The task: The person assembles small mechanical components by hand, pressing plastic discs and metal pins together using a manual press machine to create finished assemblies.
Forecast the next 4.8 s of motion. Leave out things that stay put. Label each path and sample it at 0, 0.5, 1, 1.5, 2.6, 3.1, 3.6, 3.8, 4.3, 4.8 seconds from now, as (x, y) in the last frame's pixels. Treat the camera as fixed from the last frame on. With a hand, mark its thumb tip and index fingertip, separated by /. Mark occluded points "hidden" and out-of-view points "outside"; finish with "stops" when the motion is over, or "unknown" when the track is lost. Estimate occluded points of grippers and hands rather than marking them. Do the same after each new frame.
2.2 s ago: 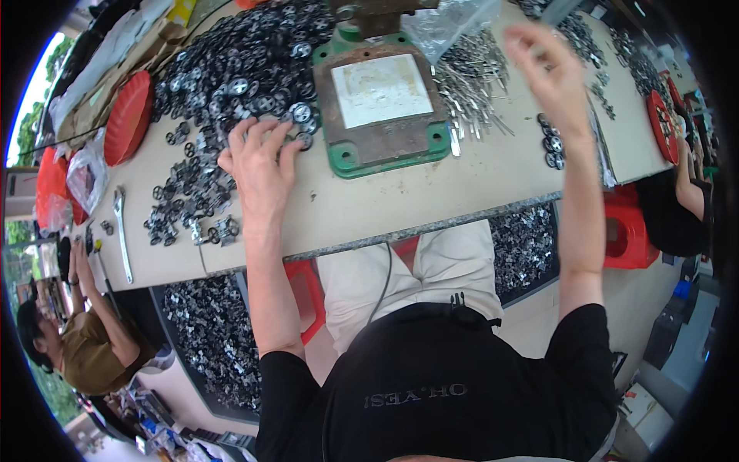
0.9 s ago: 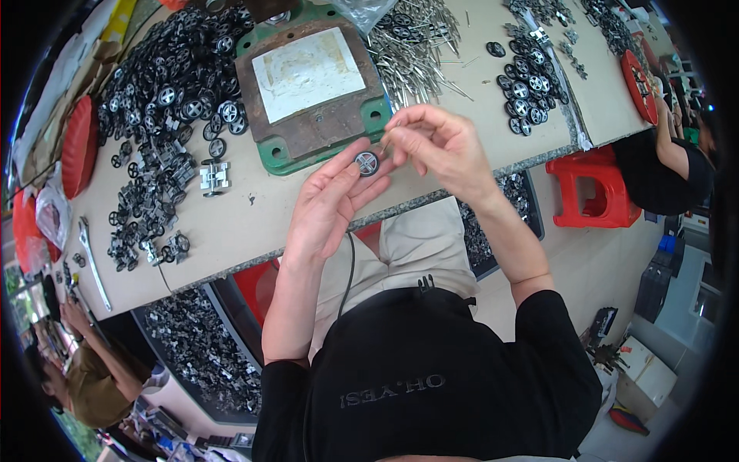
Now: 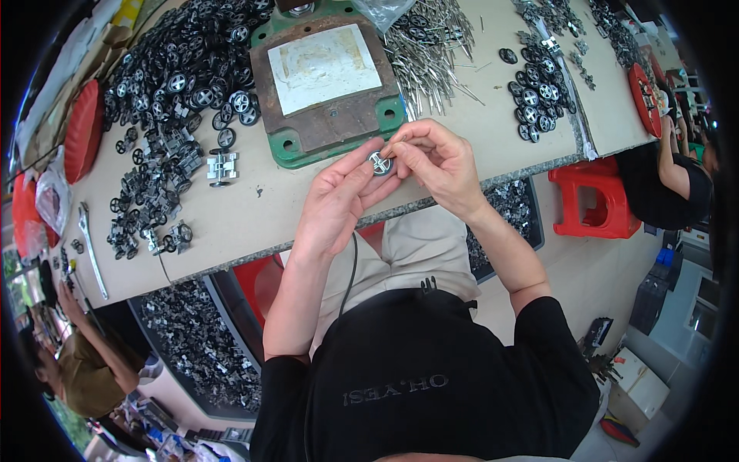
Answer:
thin metal axle pin: (386, 158) (378, 166) (388, 159) (388, 163) (409, 143) stops
gray toy gearbox: hidden hidden hidden (521, 36) (432, 118) stops
left hand: (365, 162)/(380, 141) (370, 170)/(378, 145) (374, 166)/(384, 140) (373, 168)/(383, 141) (384, 163)/(386, 138) stops
right hand: (401, 149)/(395, 143) (395, 169)/(393, 160) (427, 146)/(416, 128) (523, 36)/(522, 29) (453, 125)/(447, 97) (451, 128)/(446, 104) (450, 123)/(441, 102) (447, 125)/(443, 102) (443, 121)/(437, 98) (442, 128)/(439, 96)

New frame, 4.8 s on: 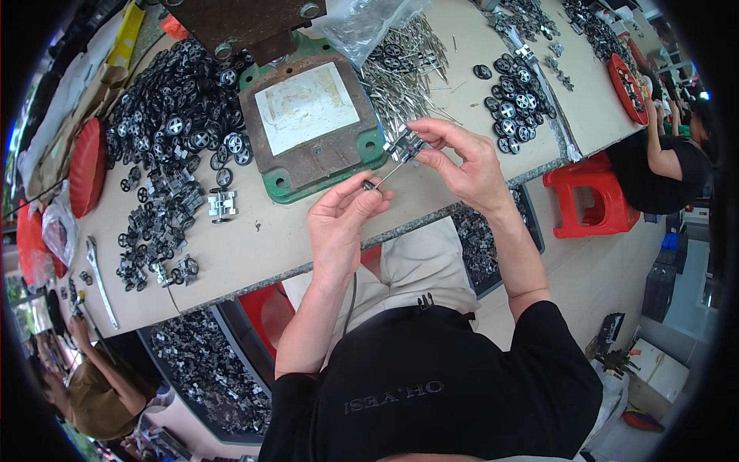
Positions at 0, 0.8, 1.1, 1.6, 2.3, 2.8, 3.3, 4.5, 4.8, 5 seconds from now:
gray toy gearbox: (406, 144) (409, 149) (412, 152) (415, 153) (410, 150) (396, 171) (390, 171) (388, 178) stops
left hand: (372, 194)/(369, 174) (375, 196)/(368, 174) (377, 194)/(370, 170) (375, 192)/(375, 173) (380, 193)/(373, 174) (387, 198)/(379, 176) (378, 191)/(377, 168) stops
right hand: (420, 154)/(414, 124) (422, 164)/(419, 128) (423, 168)/(420, 132) (421, 170)/(423, 135) (421, 160)/(411, 142) (410, 178)/(396, 167) (406, 181)/(402, 153) (479, 79)/(473, 61) (481, 87)/(474, 66) (477, 97)/(473, 75)

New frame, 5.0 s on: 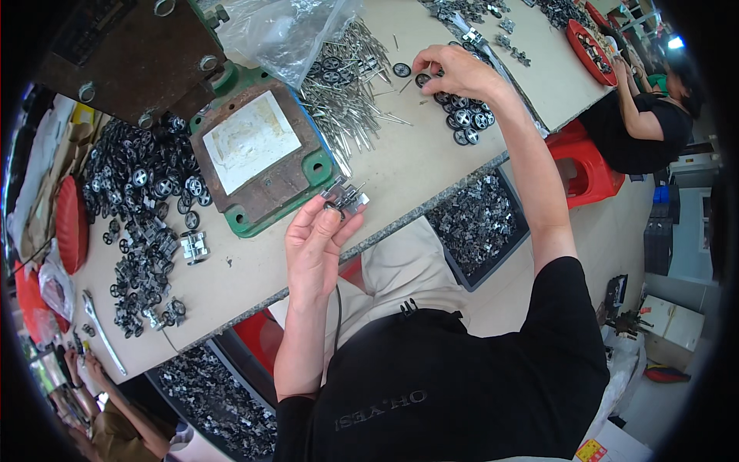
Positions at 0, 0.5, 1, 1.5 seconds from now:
thin metal axle pin: (352, 193) (357, 192) (363, 191) (368, 190)
black and silver toy wheel: (436, 72) (394, 131) (376, 177) (375, 179)
right hand: (427, 92)/(420, 71) (404, 138)/(384, 114) (388, 189)/(361, 162) (382, 192)/(367, 174)

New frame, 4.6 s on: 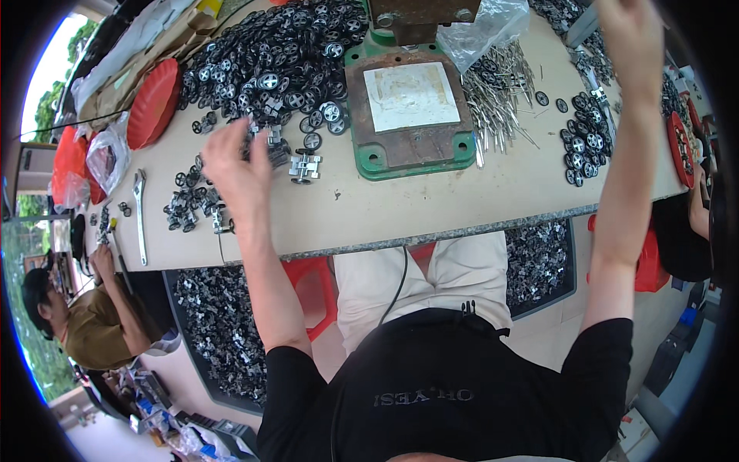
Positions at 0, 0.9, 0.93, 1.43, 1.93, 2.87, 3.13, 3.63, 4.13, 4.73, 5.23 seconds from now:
black and silver toy wheel: hidden (436, 179) (440, 179) (453, 181) (457, 180) (446, 185) (445, 188) (447, 187) (453, 184) (460, 187) (462, 189)
thin metal axle pin: hidden (527, 111) (527, 111) (466, 172) (464, 177) hidden hidden (456, 186) (468, 178) (480, 178) (480, 180)
gray toy gearbox: hidden hidden hidden hidden hidden hidden (567, 80) (556, 72) (520, 150) (506, 160) (505, 161)
left hand: (265, 131)/(247, 120) (423, 180)/(432, 157) (426, 179)/(435, 157) (440, 179)/(453, 161) (444, 180)/(456, 161) (435, 183)/(446, 166) (434, 186)/(445, 170) (435, 185)/(446, 168) (445, 184)/(452, 165) (454, 186)/(459, 169) (459, 192)/(459, 172)

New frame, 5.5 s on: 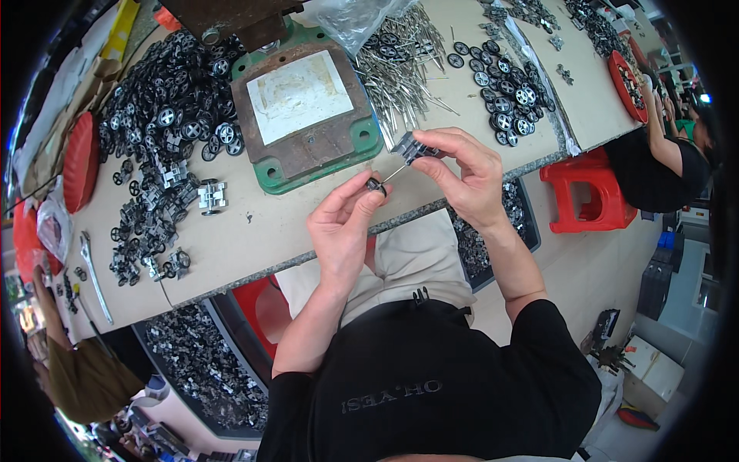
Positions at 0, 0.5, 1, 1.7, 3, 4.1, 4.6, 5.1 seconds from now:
thin metal axle pin: (395, 173) (404, 174) (408, 177) (393, 173) (393, 166) (401, 155) (403, 161) (397, 156)
gray toy gearbox: (417, 148) (426, 149) (427, 150) (407, 153) (391, 169) (391, 164) (390, 169) (384, 164)
black and silver toy wheel: (455, 60) (455, 60) (455, 60) (455, 60) (459, 66) (410, 140) (413, 151) (406, 149)
left hand: (374, 194)/(370, 171) (383, 195)/(378, 170) (377, 192)/(386, 173) (379, 189)/(376, 168) (366, 174)/(381, 157) (371, 174)/(381, 152) (368, 178)/(379, 156) (372, 180)/(373, 154)
right hand: (418, 165)/(417, 133) (428, 162)/(433, 130) (432, 165)/(433, 132) (412, 173)/(411, 143) (457, 68)/(457, 59) (422, 151)/(418, 137) (423, 166)/(416, 145) (408, 160)/(400, 154)

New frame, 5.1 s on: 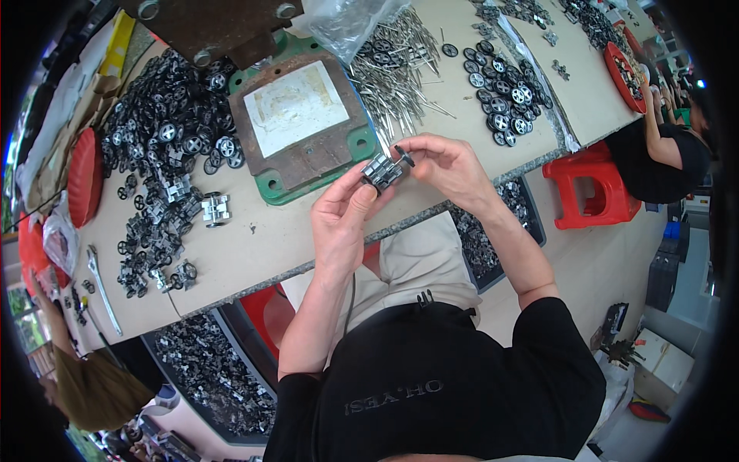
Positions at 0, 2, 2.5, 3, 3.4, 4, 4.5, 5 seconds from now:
black and silver toy wheel: (371, 182) (287, 106) (303, 97) hidden hidden hidden hidden hidden
gray toy gearbox: (383, 172) (278, 98) (296, 87) hidden hidden hidden hidden hidden
black and silver toy wheel: (404, 156) (270, 92) (287, 77) hidden hidden hidden hidden hidden
black and silver toy wheel: hidden hidden hidden hidden (207, 157) (346, 199) (353, 201) (358, 199)
thin metal axle pin: hidden hidden hidden hidden (436, 108) (421, 99) (362, 186) (361, 201)
left hand: (372, 188)/(372, 162) (285, 104)/(270, 93) (299, 92)/(283, 77) (187, 166)/(174, 158) (215, 159)/(200, 143) (329, 192)/(348, 171) (341, 197)/(356, 174) (353, 201)/(361, 174)

